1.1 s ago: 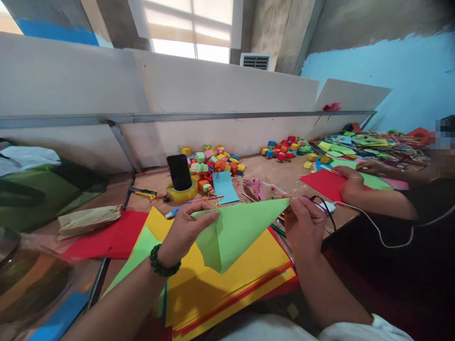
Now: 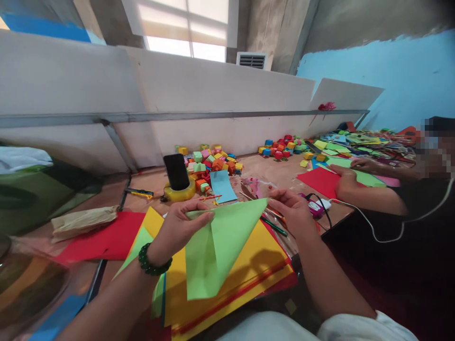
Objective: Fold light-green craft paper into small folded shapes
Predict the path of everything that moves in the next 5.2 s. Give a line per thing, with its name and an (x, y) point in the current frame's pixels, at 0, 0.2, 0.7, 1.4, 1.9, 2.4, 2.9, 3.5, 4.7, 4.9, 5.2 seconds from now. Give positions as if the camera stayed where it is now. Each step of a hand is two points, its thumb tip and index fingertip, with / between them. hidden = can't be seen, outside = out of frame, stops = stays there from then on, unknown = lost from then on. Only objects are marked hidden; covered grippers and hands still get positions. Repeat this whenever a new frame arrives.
light-green folded paper sheet: (218, 242) (220, 245) (232, 233) (218, 233) (211, 232) (217, 233) (219, 233) (217, 234) (223, 244) (219, 239) (223, 234)
left hand: (214, 212)/(207, 218) (221, 221)/(216, 227) (228, 229)/(229, 211) (235, 302)/(223, 253) (237, 297)/(220, 265) (235, 301)/(221, 259) (227, 301)/(212, 256) (224, 294)/(208, 255) (197, 269)/(188, 236) (195, 245)/(187, 224) (184, 246)/(197, 244)
right hand: (268, 199)/(272, 195) (250, 210)/(253, 199) (224, 221)/(223, 212) (226, 222)/(225, 213) (226, 247)/(225, 251) unknown

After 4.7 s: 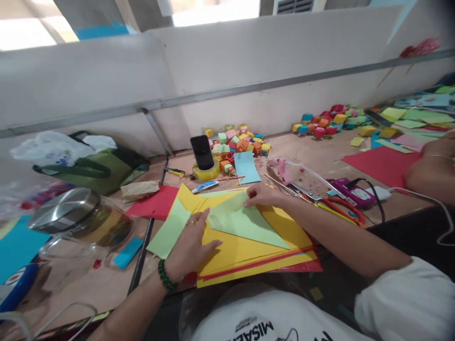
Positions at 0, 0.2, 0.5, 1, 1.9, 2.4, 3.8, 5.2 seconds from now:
light-green folded paper sheet: (242, 220) (237, 215) (238, 209) (247, 230) (246, 220) (246, 220) (248, 216) (250, 219)
left hand: (217, 236)/(210, 209) (215, 216)/(209, 198) (204, 215)/(216, 215) (217, 254)/(233, 242) (227, 232)/(221, 230) (225, 232)/(223, 223) (226, 240)/(238, 239) (227, 238)/(241, 229)
right hand: (242, 206)/(250, 201) (241, 200)/(246, 198) (268, 212)/(257, 213) (268, 241)/(261, 241) (261, 228)/(258, 211) (262, 225)/(258, 208) (252, 243)/(245, 241) (271, 239)/(256, 222)

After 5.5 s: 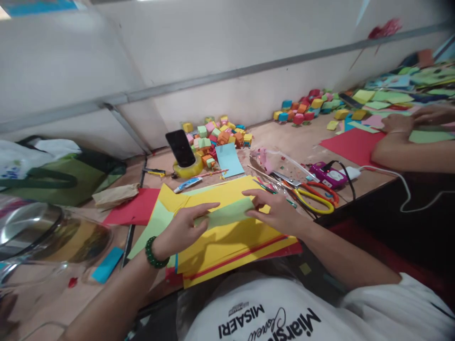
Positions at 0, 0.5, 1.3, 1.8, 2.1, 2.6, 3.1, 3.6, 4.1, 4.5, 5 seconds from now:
light-green folded paper sheet: (230, 212) (236, 216) (238, 213) (231, 201) (232, 221) (225, 227) (223, 232) stops
left hand: (209, 219)/(219, 206) (206, 216)/(204, 220) (196, 214)/(202, 210) (182, 214)/(193, 211) (199, 238)/(212, 236) (209, 246)/(212, 210) (208, 243)/(210, 209) (207, 234)/(212, 215) (199, 241)/(212, 242) (202, 245)/(212, 243) (202, 249)/(212, 246)
right hand: (248, 212)/(241, 196) (248, 198)/(251, 199) (252, 197)/(255, 196) (258, 202)/(260, 204) (259, 227)/(250, 234) (222, 244)/(221, 224) (221, 233)/(228, 230) (224, 232)/(228, 230) stops

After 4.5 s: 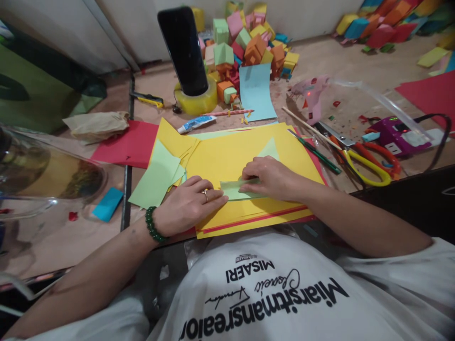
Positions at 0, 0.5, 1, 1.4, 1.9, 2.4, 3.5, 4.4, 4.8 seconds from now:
light-green folded paper sheet: (242, 189) (242, 189) (258, 168) (258, 170) (259, 177) (264, 176) (271, 175) (296, 199) (272, 179)
left hand: (216, 200)/(227, 199) (216, 205)/(227, 202) (218, 203)/(231, 200) (218, 204)/(230, 200) (219, 206)/(229, 201) (221, 206)/(240, 200) (233, 192)/(250, 185) (250, 181)/(250, 190) (227, 187)/(240, 180)
right hand: (241, 187)/(246, 186) (242, 187)/(245, 185) (244, 198)/(234, 199) (250, 201)/(243, 203) (289, 205)/(277, 207) (295, 200)/(274, 196) (289, 202)/(284, 181) (313, 174)/(309, 168) (315, 174)/(319, 145)

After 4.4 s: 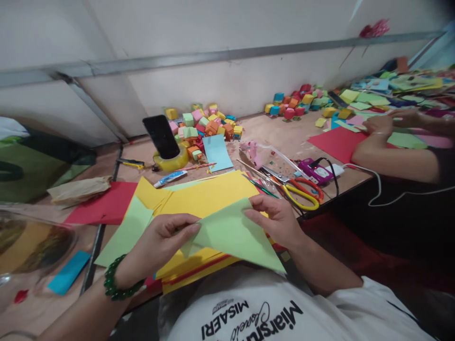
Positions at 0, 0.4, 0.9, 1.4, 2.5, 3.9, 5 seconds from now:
light-green folded paper sheet: (235, 233) (218, 220) (214, 218) (212, 244) (210, 259) (216, 260) (236, 223)
left hand: (197, 224)/(202, 232) (186, 231)/(196, 224) (193, 228)/(190, 230) (200, 236)/(203, 234) (195, 258)/(224, 224) (216, 242)/(216, 241) (201, 224)/(209, 194)
right hand: (244, 212)/(243, 208) (246, 212)/(243, 192) (246, 219)/(242, 200) (245, 231)/(235, 215) (247, 247)/(234, 229) (232, 246)/(229, 224) (231, 205)/(231, 188)

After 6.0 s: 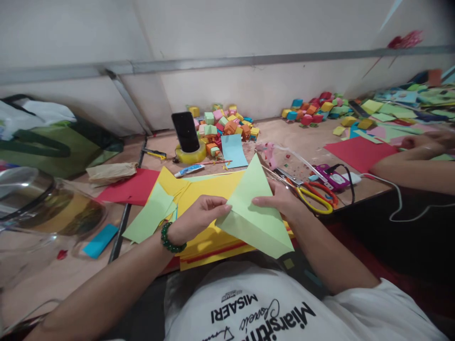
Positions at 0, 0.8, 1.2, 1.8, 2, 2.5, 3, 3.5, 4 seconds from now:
light-green folded paper sheet: (254, 208) (252, 206) (252, 208) (252, 209) (252, 210) (250, 212) (250, 216) stops
left hand: (237, 208)/(234, 218) (234, 214)/(231, 215) (232, 213)/(229, 219) (233, 215)/(230, 222) (232, 214)/(227, 224) (231, 211)/(225, 225) (234, 216)/(227, 225) (234, 215)/(227, 228) (231, 217)/(220, 228)
right hand: (251, 200)/(249, 185) (248, 203)/(250, 189) (248, 204)/(252, 191) (248, 206)/(252, 191) (249, 206)/(251, 191) (247, 214)/(248, 198) (243, 215)/(248, 200) (243, 215)/(247, 201) (248, 205)/(250, 187)

